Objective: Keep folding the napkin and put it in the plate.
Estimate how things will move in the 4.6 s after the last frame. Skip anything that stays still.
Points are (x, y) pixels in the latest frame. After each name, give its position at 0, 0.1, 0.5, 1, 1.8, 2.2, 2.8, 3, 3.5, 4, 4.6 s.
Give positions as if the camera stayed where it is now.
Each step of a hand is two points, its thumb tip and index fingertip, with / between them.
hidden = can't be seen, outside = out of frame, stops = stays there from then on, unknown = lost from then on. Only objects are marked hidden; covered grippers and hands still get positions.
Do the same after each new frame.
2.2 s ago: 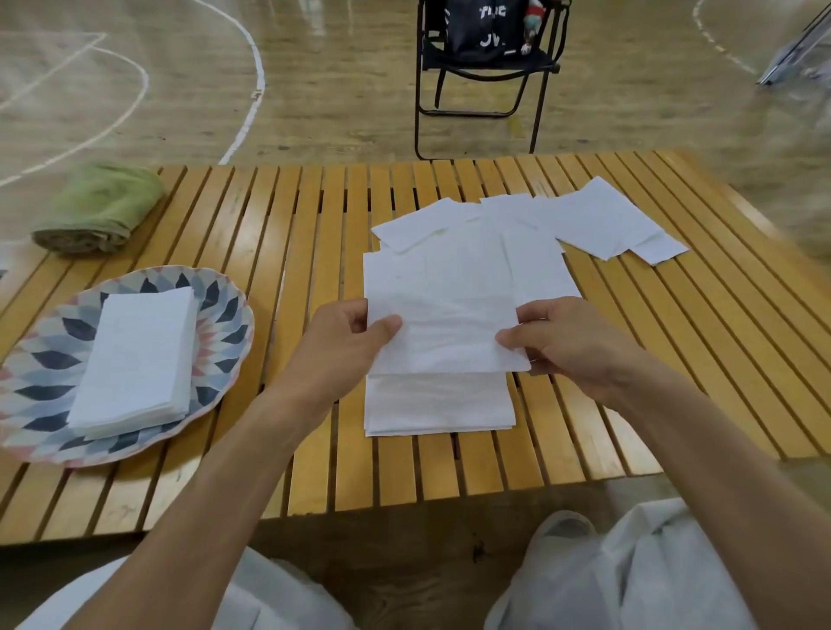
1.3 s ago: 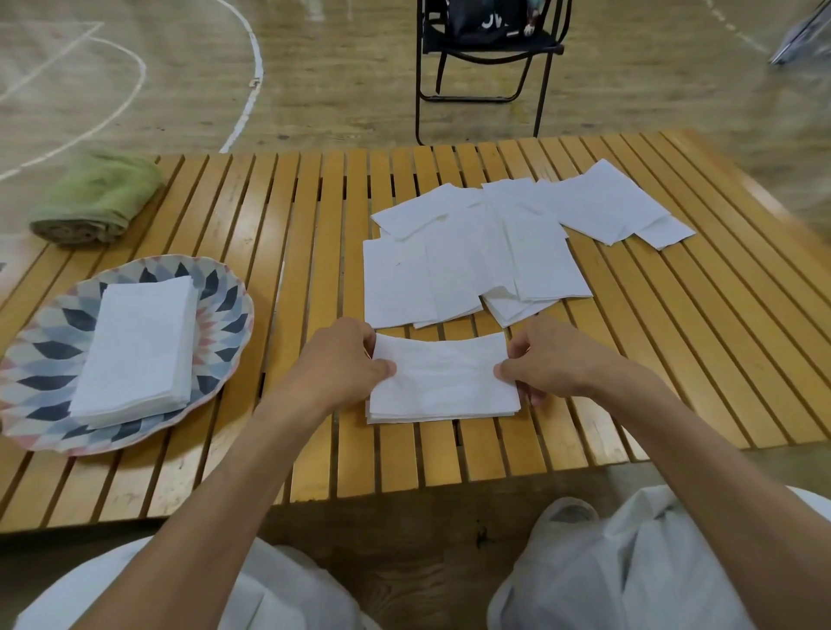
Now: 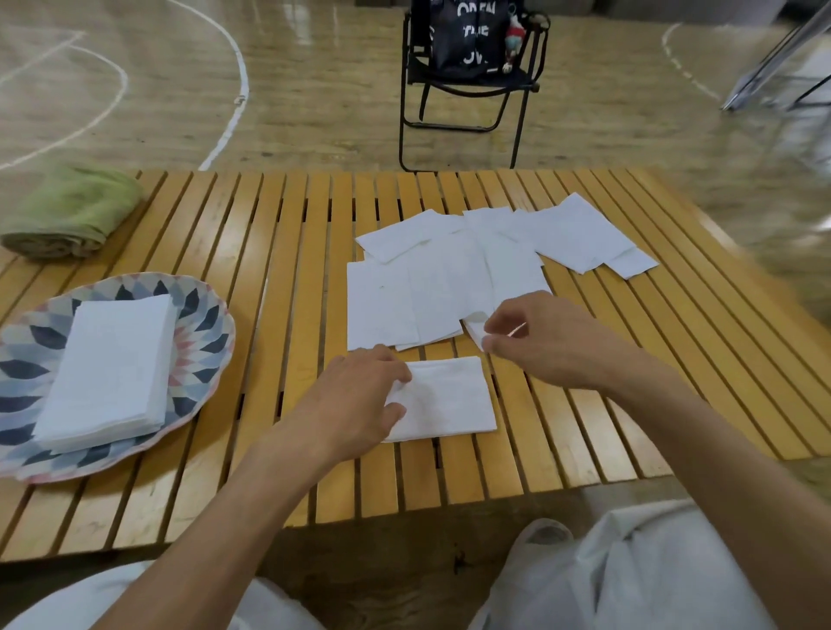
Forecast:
white paper napkin: (509, 264) (509, 264) (514, 273) (518, 269) (439, 283) (440, 315) (407, 339) (404, 337) (411, 325) (418, 333) (421, 331)
left hand: (407, 399)/(416, 367) (407, 391)/(413, 363) (414, 385)/(417, 359) (413, 383)/(418, 359) (401, 301)/(375, 266) (345, 276)/(384, 278) (367, 320)/(356, 280) (370, 311)/(363, 267) (374, 294)/(367, 272) (375, 300)/(371, 288) (371, 292)/(364, 294)
right hand: (481, 339)/(482, 328) (510, 310)/(510, 313) (544, 307)/(557, 301) (566, 269)/(563, 271) (488, 270)/(489, 275) (491, 289)/(478, 300) (477, 302)/(450, 311) (473, 305)/(469, 287) (484, 284)/(486, 250) (466, 302)/(470, 299) (474, 307)/(468, 303)

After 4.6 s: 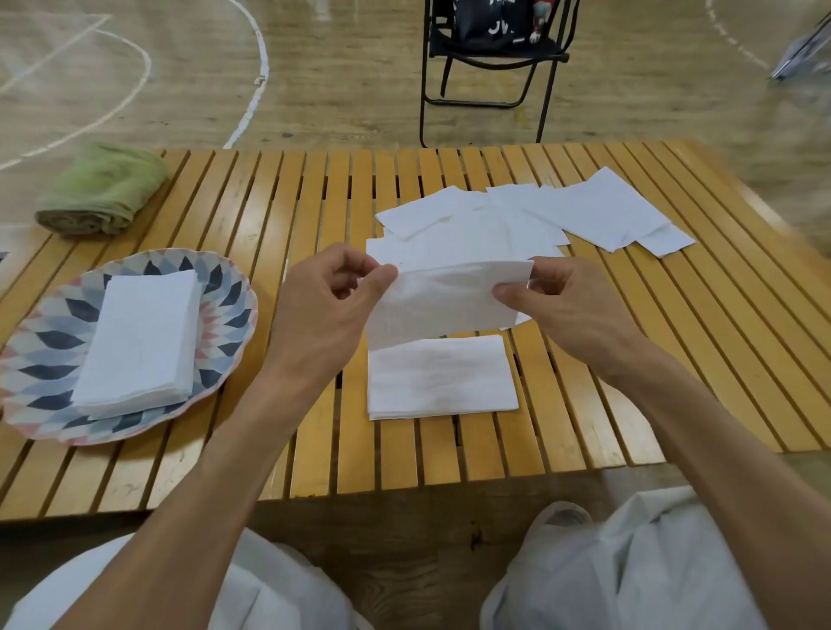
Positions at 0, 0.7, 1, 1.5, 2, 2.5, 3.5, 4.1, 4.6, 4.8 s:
white paper napkin: (444, 301) (473, 241) (447, 289) (445, 367) (445, 375) (453, 375) stops
white paper napkin: hidden hidden hidden (540, 266) (540, 266) (540, 266) (533, 251) (528, 256) (469, 308) (437, 300)
left hand: (392, 264)/(385, 267) (405, 252)/(415, 272) (394, 280)/(399, 266) (392, 348)/(391, 348) (391, 353)/(382, 354) (420, 367)/(422, 349) (430, 386)/(442, 353) (445, 356)/(441, 333) (427, 276)/(432, 273) (404, 273)/(404, 265)
right hand: (498, 281)/(492, 276) (534, 244)/(523, 226) (504, 273)/(508, 249) (488, 351)/(499, 353) (487, 365)/(502, 365) (478, 371)/(484, 358) (526, 297)/(533, 291) (562, 247)/(570, 264) (540, 265)/(539, 281) (507, 279)/(487, 291)

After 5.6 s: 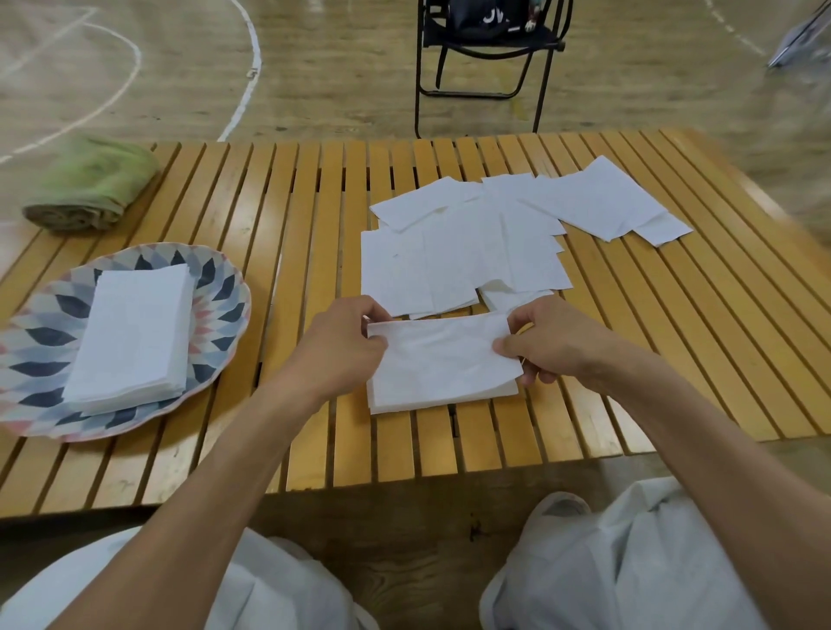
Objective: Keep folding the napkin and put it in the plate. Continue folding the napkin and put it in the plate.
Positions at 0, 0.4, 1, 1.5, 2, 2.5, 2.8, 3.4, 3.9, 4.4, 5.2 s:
stack of folded white napkins: (444, 394) (444, 394) (444, 394) (449, 384) (439, 325) (289, 247) (96, 283) (64, 312) (85, 320) (89, 323) (112, 331)
left hand: (380, 331)/(390, 320) (380, 331)/(383, 317) (380, 348)/(387, 312) (416, 371)/(442, 335) (430, 325)/(433, 329) (327, 250)/(340, 235) (134, 270)/(152, 281) (82, 299)/(80, 292) (82, 300)/(68, 292) (88, 302)/(86, 268) (153, 390)/(98, 284)
right hand: (496, 341)/(497, 340) (494, 345)/(495, 341) (489, 355)/(502, 332) (467, 382)/(469, 356) (461, 317)/(460, 285) (363, 253)/(349, 243) (207, 270)/(210, 275) (157, 297)/(163, 304) (166, 290)/(181, 294) (147, 302)/(173, 263) (113, 250)/(122, 268)

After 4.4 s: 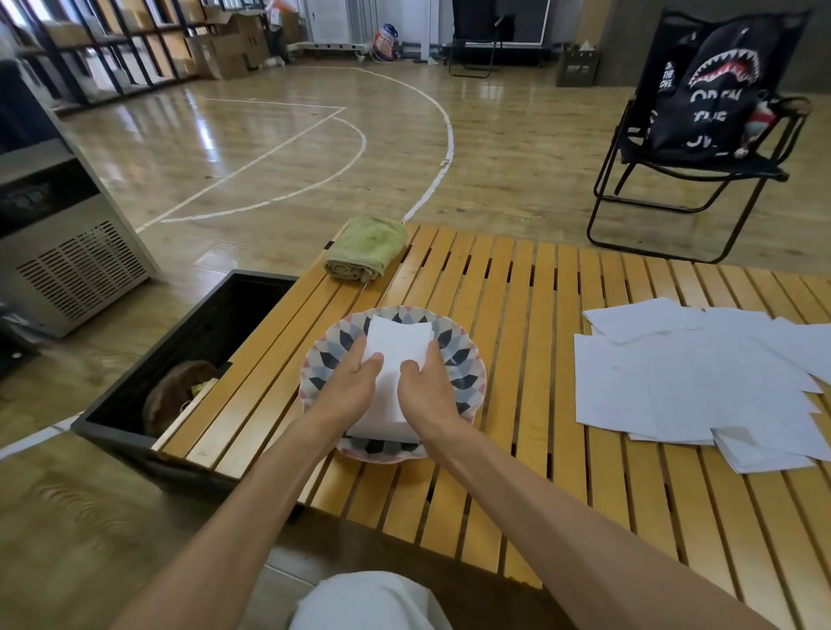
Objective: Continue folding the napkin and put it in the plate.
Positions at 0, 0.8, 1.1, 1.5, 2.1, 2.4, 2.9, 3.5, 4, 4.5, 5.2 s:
white paper napkin: hidden hidden hidden hidden (731, 381) (731, 381) (731, 381) (806, 361) (745, 473) (770, 464) (726, 509)
left hand: (381, 351)/(379, 323) (408, 436)/(392, 340) (406, 436)/(394, 347) (380, 392)/(377, 342) (381, 398)/(374, 348) (487, 383)/(481, 342) (650, 425)/(643, 397) (671, 433)/(648, 372) (707, 418)/(712, 406) (672, 394)/(691, 376) (619, 452)/(630, 436)
right hand: (412, 360)/(430, 331) (393, 312)/(400, 328) (397, 316)/(402, 333) (402, 343)/(402, 317) (407, 356)/(412, 320) (523, 368)/(518, 338) (760, 443)/(762, 409) outside (801, 422)/(767, 415) (814, 426)/(782, 399) (733, 497)/(733, 475)

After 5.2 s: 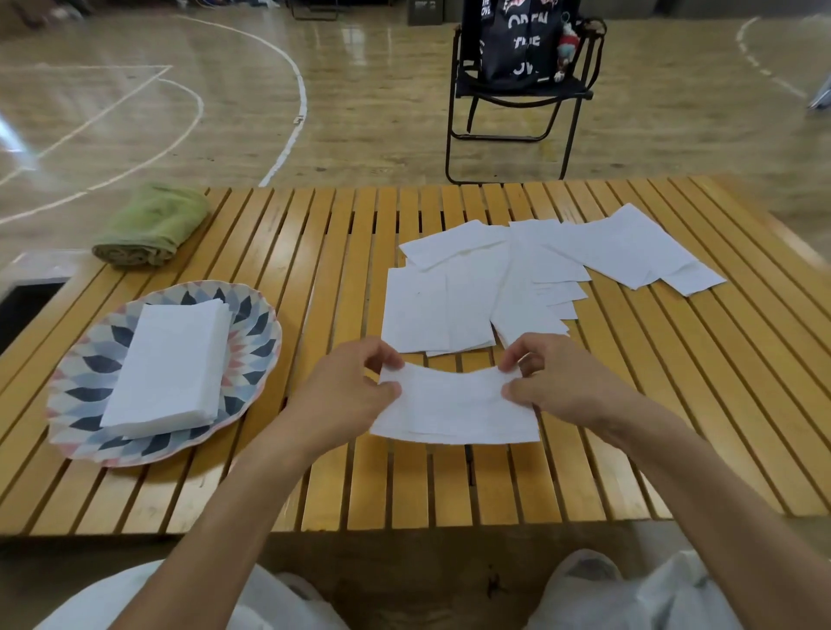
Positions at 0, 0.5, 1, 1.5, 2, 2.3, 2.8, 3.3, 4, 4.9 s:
white paper napkin: (454, 405) (443, 431) (454, 427) stops
white paper napkin: (415, 309) (415, 309) (415, 309) (415, 309) (439, 324) (451, 320) (451, 337) (449, 361) (449, 382) (448, 412)
left hand: (400, 378)/(406, 360) (394, 405)/(397, 392) (406, 388)/(410, 348) (402, 374)/(403, 343) (395, 308)/(391, 298) (393, 298)/(399, 286) (383, 328)/(394, 332) (387, 359)/(386, 365) (391, 384)/(394, 384) (398, 404)/(383, 422)
right hand: (501, 389)/(500, 370) (502, 405)/(497, 389) (459, 429)/(438, 406) (456, 427)/(443, 395) (468, 373)/(466, 342) (487, 330)/(499, 297) (507, 334)/(500, 341) (501, 348)/(499, 359) (504, 359)/(501, 369) (489, 385)/(505, 398)

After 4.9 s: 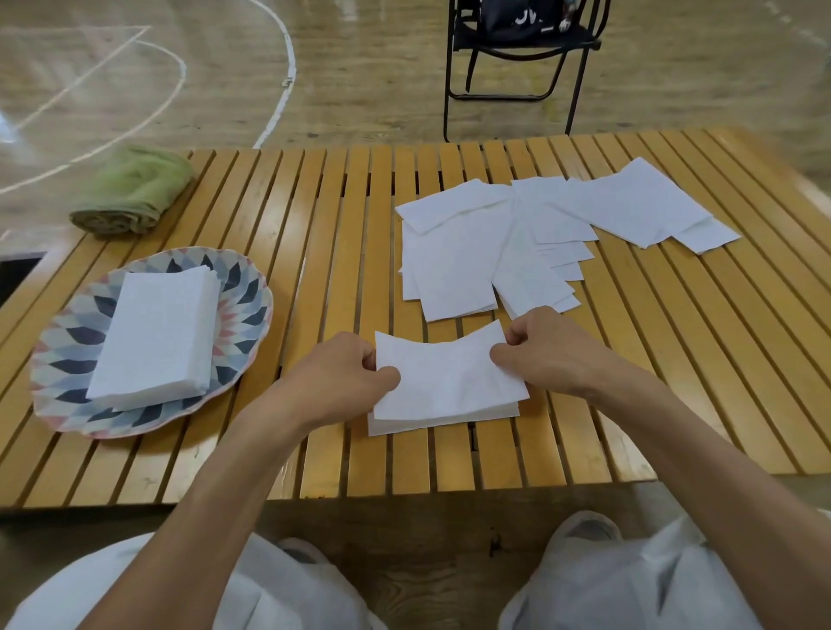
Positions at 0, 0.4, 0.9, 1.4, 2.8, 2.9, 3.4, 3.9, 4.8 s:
white paper napkin: (461, 265) (461, 265) (461, 265) (461, 265) (461, 262) (467, 260) (473, 267) (472, 267) (483, 328)
left hand: (396, 370)/(381, 388) (392, 386)/(358, 367) (426, 395)/(436, 363) (426, 391)/(433, 360) (411, 355)/(411, 334) (412, 356)/(411, 336) (417, 352)/(417, 331) (416, 347)/(415, 326) (394, 281)/(420, 298)
right hand: (491, 348)/(507, 361) (490, 355)/(513, 334) (461, 342)/(459, 317) (455, 346)/(463, 305) (492, 300)/(491, 282) (506, 296)/(499, 292) (518, 285)/(528, 272) (534, 255)/(528, 264) (530, 281)/(547, 299)

